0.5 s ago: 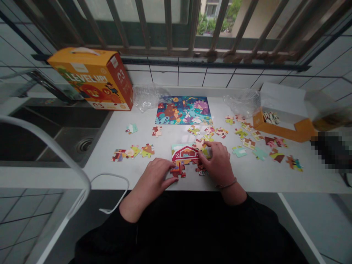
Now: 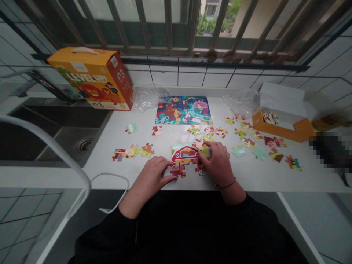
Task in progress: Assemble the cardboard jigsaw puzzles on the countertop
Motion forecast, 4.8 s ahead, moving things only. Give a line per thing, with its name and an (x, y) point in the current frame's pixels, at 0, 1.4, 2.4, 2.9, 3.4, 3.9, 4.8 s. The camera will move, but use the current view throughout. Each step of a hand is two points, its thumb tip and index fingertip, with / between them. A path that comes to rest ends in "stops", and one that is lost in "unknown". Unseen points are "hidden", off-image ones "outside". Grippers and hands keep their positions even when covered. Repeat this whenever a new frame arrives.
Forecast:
red barn-door puzzle piece: (178, 169) (177, 165) (177, 164) (177, 161) (183, 161) (196, 169) (196, 166)
left hand: (176, 178)/(173, 167) (174, 173)/(171, 169) (173, 171)/(170, 169) (171, 167)/(171, 166) (178, 165)/(180, 163) (194, 178)/(196, 170) (190, 174)/(195, 167)
right hand: (201, 151)/(204, 143) (200, 151)/(203, 144) (193, 162)/(183, 159) (193, 163)/(182, 160) (206, 150)/(201, 149) (203, 150)/(200, 151) (201, 150)/(200, 152)

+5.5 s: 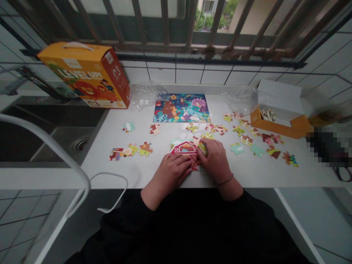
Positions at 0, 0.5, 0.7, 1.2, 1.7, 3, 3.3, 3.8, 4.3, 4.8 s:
red barn-door puzzle piece: (194, 164) (191, 163) (190, 164) (190, 164) (190, 164) (190, 164) (190, 164) (190, 164) (190, 164) (188, 158)
red and orange barn-window puzzle piece: (116, 154) (116, 154) (116, 154) (115, 153) (120, 169) (174, 165) (178, 164) (181, 163) (182, 163) (178, 158)
left hand: (191, 169)/(193, 163) (189, 170)/(190, 164) (170, 162)/(171, 154) (119, 161)/(119, 149) (122, 176)/(121, 165) (177, 172)/(177, 160) (178, 170)/(181, 158) (178, 172)/(183, 164) (178, 174)/(184, 165) (173, 164)/(178, 157)
right hand: (199, 149)/(199, 142) (196, 153)/(193, 151) stops

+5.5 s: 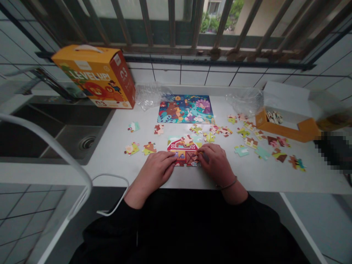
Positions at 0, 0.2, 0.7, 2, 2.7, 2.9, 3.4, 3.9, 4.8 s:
left hand: (174, 165)/(178, 159) (165, 160)/(169, 154) (155, 151)/(153, 147) (183, 165)/(184, 159) (177, 166)/(182, 160) (175, 167)/(181, 161) (174, 168)/(180, 160) (174, 167)/(180, 160) (173, 164)/(176, 157)
right hand: (199, 154)/(198, 153) (199, 154)/(198, 152) (202, 152)/(200, 151) (195, 156)/(193, 153) (225, 160)/(222, 157) (225, 160)/(222, 157) (225, 158)/(222, 157) (224, 158)/(221, 155) (294, 167)/(305, 168)

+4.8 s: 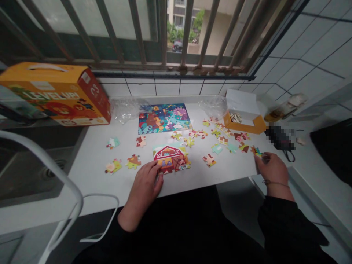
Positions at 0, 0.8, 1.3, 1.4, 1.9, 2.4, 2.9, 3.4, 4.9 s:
teal and brown farmer puzzle piece: (257, 153) (197, 172) (185, 175) stops
right hand: (256, 156)/(263, 155) (202, 178)/(199, 167) (192, 180)/(186, 174) (191, 180)/(187, 173) (187, 181)/(183, 172) (188, 180)/(185, 172) (189, 178)/(185, 170) (189, 176)/(187, 173) (189, 176)/(187, 173)

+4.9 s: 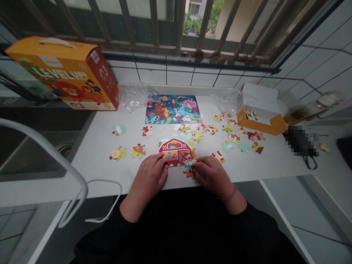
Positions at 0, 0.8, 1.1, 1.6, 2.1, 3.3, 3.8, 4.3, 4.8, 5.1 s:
left hand: (166, 167)/(168, 162) (166, 167)/(168, 162) (166, 167)/(169, 162) (166, 167)/(168, 162) (165, 167)/(168, 162) (166, 167)/(168, 162) (164, 167)/(166, 162) (163, 168)/(167, 161) (121, 157)/(117, 150) (122, 156)/(121, 151)
right hand: (195, 171)/(193, 167) (195, 171)/(192, 167) (195, 170)/(192, 167) (207, 156)/(203, 150) (215, 123)/(219, 118) (205, 169)/(200, 166) (198, 174)/(193, 172) stops

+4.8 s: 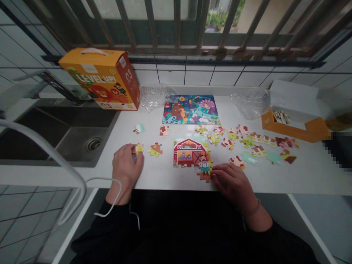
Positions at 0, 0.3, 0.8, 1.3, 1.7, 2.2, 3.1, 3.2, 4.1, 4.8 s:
yellow-green and pink puzzle piece: (137, 150) (139, 149) (144, 150) (139, 150) stops
mint-green sky puzzle piece: (249, 158) (249, 158) (249, 158) (249, 158) (254, 157) (254, 157) (249, 156) (251, 152) (250, 148) (254, 151)
left hand: (140, 153)/(137, 147) (142, 153)/(141, 148) (151, 153)/(149, 151) (191, 174)/(188, 178) (190, 175)/(190, 173) (191, 175)/(189, 175) (191, 182)/(187, 186) (185, 182)/(182, 185) (177, 171)/(174, 173) (177, 170)/(175, 171)
right hand: (215, 177)/(211, 175) (214, 175)/(211, 175) (223, 178)/(224, 187) (225, 175)/(228, 185) (256, 160)/(259, 159) (248, 161)/(256, 161) (250, 162)/(253, 162) (246, 160)/(250, 162) (245, 151)/(250, 151) (262, 157)/(257, 150)

